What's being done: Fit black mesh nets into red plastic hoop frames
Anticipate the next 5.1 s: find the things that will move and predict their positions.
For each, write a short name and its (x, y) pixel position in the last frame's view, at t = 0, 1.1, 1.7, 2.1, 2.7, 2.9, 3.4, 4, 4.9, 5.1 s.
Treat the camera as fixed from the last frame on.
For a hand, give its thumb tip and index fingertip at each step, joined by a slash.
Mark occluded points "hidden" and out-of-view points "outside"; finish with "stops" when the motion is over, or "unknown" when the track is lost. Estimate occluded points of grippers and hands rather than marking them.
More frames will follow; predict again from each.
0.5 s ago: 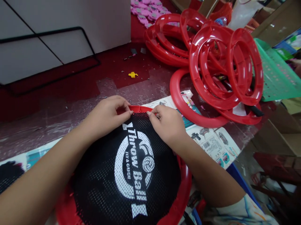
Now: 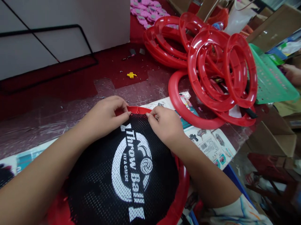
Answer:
left hand: (129, 112)/(126, 115) (132, 121)/(141, 117) (133, 120)/(141, 116) (129, 120)/(131, 113) (136, 122)/(137, 120) (139, 119)/(135, 122) (139, 114)/(133, 118) (138, 114)/(134, 118) (140, 117)/(141, 115) (141, 127)/(148, 121)
right hand: (150, 113)/(150, 117) (155, 116)/(155, 122) (156, 116)/(155, 120) (152, 133)/(157, 141) (147, 127)/(146, 125) (145, 124)/(149, 127) (149, 117)/(151, 122) (153, 117)/(156, 123) (152, 115)/(152, 121) (153, 115)/(152, 120)

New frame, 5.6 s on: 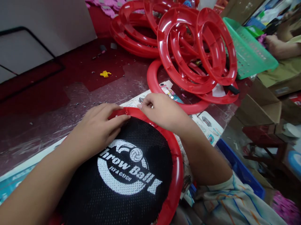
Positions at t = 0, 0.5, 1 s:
right hand: (140, 106)/(141, 112) (141, 121)/(145, 122) (132, 120)/(135, 119)

